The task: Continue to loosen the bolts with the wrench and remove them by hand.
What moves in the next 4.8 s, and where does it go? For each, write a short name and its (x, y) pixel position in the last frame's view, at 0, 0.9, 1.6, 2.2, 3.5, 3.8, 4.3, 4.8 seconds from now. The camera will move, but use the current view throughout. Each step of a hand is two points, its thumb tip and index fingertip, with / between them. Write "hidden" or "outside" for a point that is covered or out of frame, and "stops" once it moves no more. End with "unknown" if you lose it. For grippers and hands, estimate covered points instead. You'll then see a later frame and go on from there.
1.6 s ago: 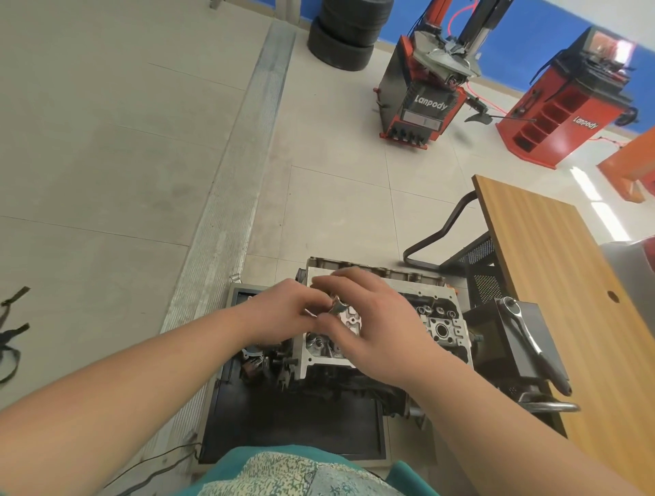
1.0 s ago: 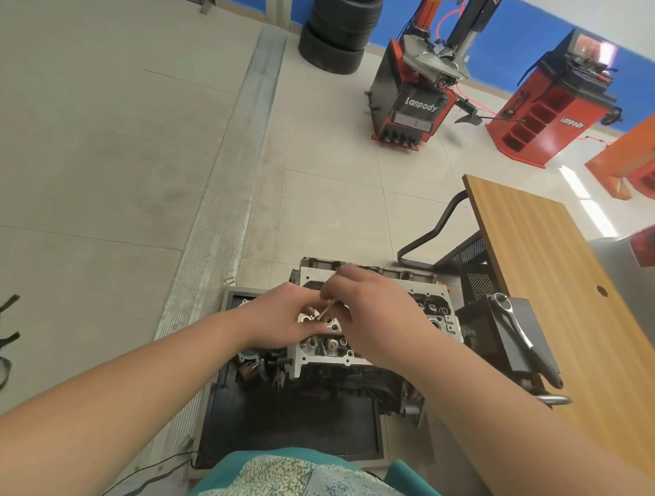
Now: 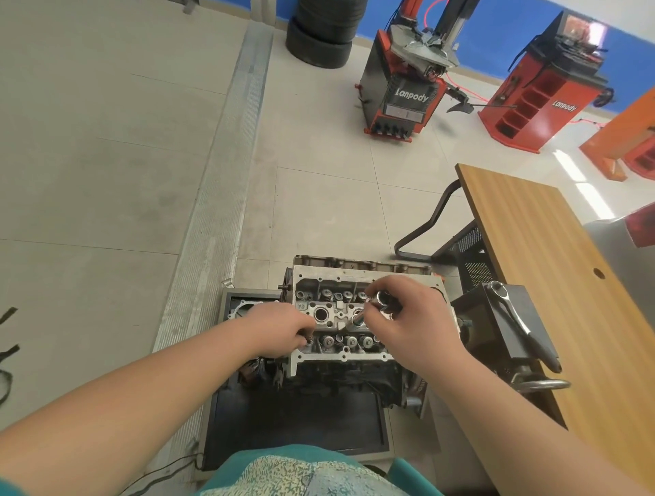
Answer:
ratchet wrench with black and red handle: (525, 326) (525, 326) (540, 315) (528, 323) (455, 288) (454, 283) (451, 281) (443, 280)
chrome socket extension bar: (370, 308) (368, 310) (354, 303) (353, 305) (369, 305) hidden hidden hidden
left hand: (306, 337)/(307, 336) (358, 326)/(377, 325) (367, 303)/(380, 301) (369, 304)/(373, 298) (383, 318)/(390, 309) (417, 293)/(412, 280) (410, 285)/(402, 307) (410, 282)/(396, 307)
right hand: (370, 305)/(366, 299) (358, 306)/(366, 304) (499, 309)/(500, 296) (499, 321)/(502, 315) (380, 284)/(421, 306) (410, 272)/(419, 271) (466, 254)/(464, 258) (455, 255)/(462, 263)

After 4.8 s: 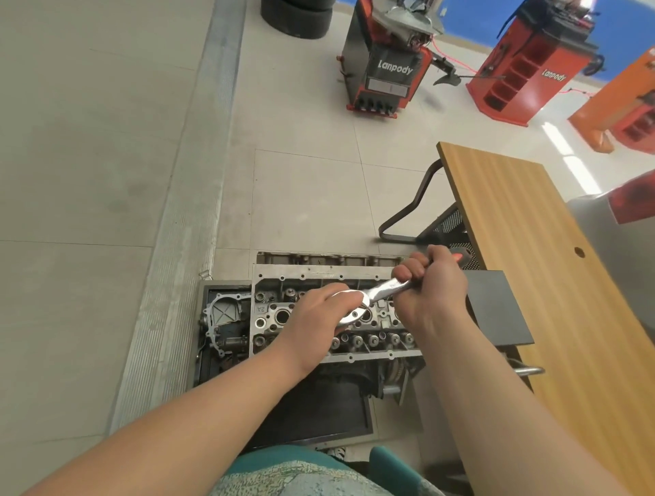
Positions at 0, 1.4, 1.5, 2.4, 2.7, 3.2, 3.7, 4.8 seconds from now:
ratchet wrench with black and red handle: (397, 286) (367, 262) (404, 282) (483, 296) (505, 316) stops
chrome socket extension bar: hidden (319, 317) (327, 320) (346, 332) (340, 333) (327, 331) (330, 329) (320, 323)
left hand: (361, 290)/(352, 313) (343, 322)/(340, 294) (347, 326)/(346, 297) (339, 318)/(350, 312) (328, 317)/(344, 314) (323, 329)/(329, 314) (339, 337)/(340, 304) (326, 330)/(326, 338)
right hand: (419, 251)/(426, 260) (344, 223)/(326, 201) (343, 275)/(360, 289) (435, 281)/(436, 276) (498, 303)/(481, 285) (477, 304)/(483, 287) (425, 301)/(412, 302) (339, 333)/(312, 325)

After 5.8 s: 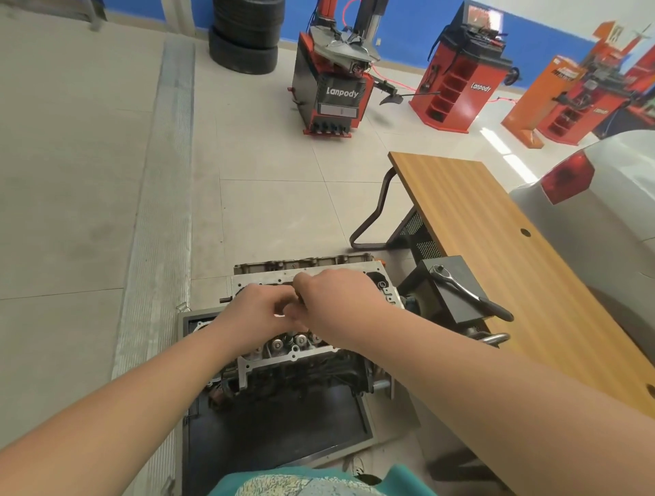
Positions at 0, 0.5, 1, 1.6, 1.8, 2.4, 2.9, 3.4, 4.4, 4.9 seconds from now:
left hand: (301, 323)/(301, 317) (303, 320)/(307, 310) (305, 317)/(308, 314) (307, 318)/(314, 311) (305, 316)/(306, 310) (302, 319)/(310, 316) (305, 318)/(301, 315) (313, 332)/(312, 326) (305, 323)/(313, 316) (301, 319)/(301, 311)
right hand: (289, 304)/(307, 297) (307, 304)/(299, 299) (291, 308)/(295, 298) (315, 304)/(299, 298) (287, 304)/(298, 295) (320, 310)/(300, 312) (294, 306)/(289, 297) (296, 294)/(311, 295) (321, 305)/(306, 304) (290, 311)/(287, 300)

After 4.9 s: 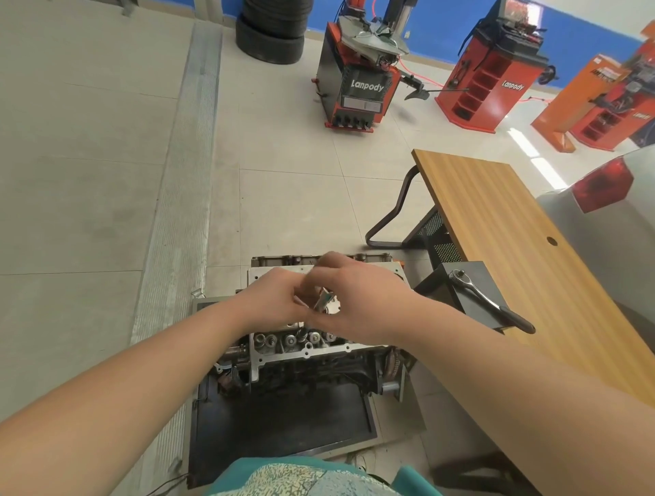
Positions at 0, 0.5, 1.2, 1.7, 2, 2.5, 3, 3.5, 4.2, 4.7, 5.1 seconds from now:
ratchet wrench with black and red handle: (492, 302) (492, 302) (492, 302) (492, 302) (492, 302) (492, 302) (492, 302) (491, 300) (472, 304) (468, 312) (446, 300)
chrome socket extension bar: (323, 301) (325, 294) (327, 299) (375, 301) (375, 303) (369, 299) (358, 300) (352, 303) (347, 295) (360, 294) (365, 299)
left hand: (318, 318)/(318, 310) (326, 318)/(323, 304) (304, 338)/(304, 332) (308, 333)/(313, 335) (313, 332)/(310, 330) (364, 320)/(382, 288) (381, 295)/(378, 296) (365, 290)/(367, 290) (366, 291)/(367, 293) (376, 289)/(388, 283) (379, 302)/(390, 300)
right hand: (308, 310)/(306, 299) (311, 295)/(331, 293) (332, 277)/(332, 273) (380, 284)/(380, 285) (373, 293)/(372, 288) (363, 299)/(360, 288) (424, 294)/(425, 275) (474, 302)/(473, 282) (437, 276)/(432, 272) (405, 263)/(415, 297) (380, 277)/(396, 299)

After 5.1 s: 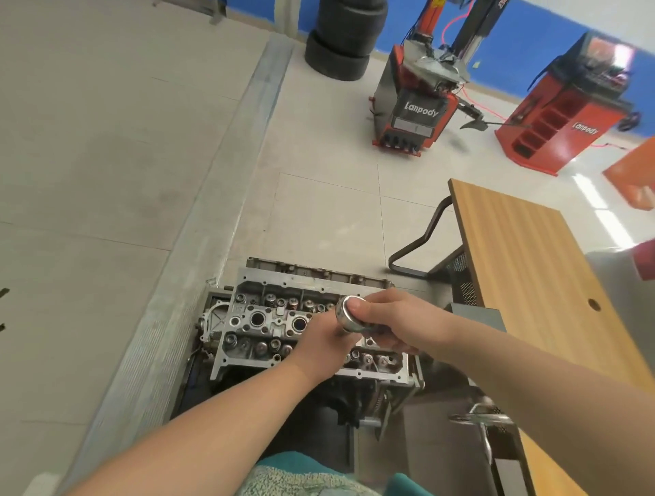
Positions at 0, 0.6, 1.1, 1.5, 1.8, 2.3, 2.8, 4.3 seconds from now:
ratchet wrench with black and red handle: (409, 343) (408, 327) (413, 347) (382, 389) (386, 391) (397, 306) (413, 312) (411, 296)
left hand: (354, 329)/(367, 329) (361, 319)/(369, 313) (357, 322)/(366, 322) (350, 321)/(366, 328) (348, 321)/(366, 324) (359, 326)/(363, 325) (361, 325)/(369, 319) (362, 319)/(365, 311)
right hand: (346, 302)/(361, 329) (348, 301)/(366, 328) (340, 293)/(357, 331) (349, 297)/(346, 343) (347, 296)/(341, 340) (336, 301)/(364, 322) (380, 301)/(391, 292) (467, 263)/(462, 274)

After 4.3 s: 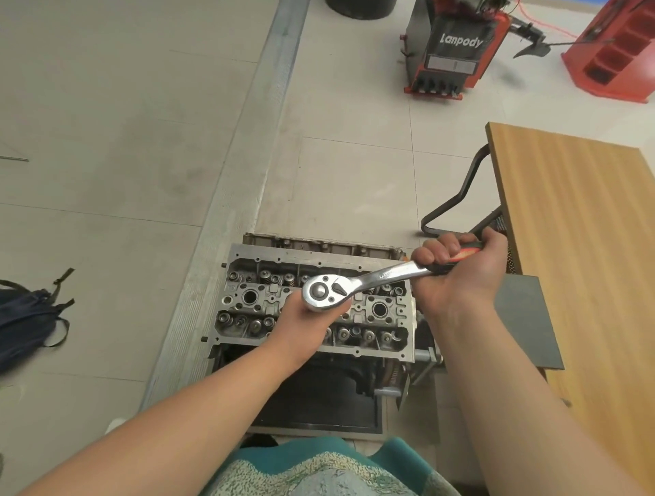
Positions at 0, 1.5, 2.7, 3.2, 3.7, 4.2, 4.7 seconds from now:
ratchet wrench with black and red handle: (397, 273) (349, 232) (385, 341) (459, 298) (535, 332) (533, 328) (532, 334)
chrome socket extension bar: hidden hidden hidden (316, 316) (324, 323) (330, 323) (325, 312)
left hand: (348, 298)/(349, 290) (344, 312)/(330, 320) (331, 329)/(341, 327) (331, 336)/(336, 334) (318, 302)/(338, 324) (321, 299)/(343, 317) (321, 285)/(338, 324)
right hand: (473, 229)/(464, 244) (363, 152)/(362, 168) (296, 314)/(328, 324) (381, 252)/(389, 270) (522, 317)/(513, 305) (499, 311)/(506, 288) (429, 277)/(424, 274)

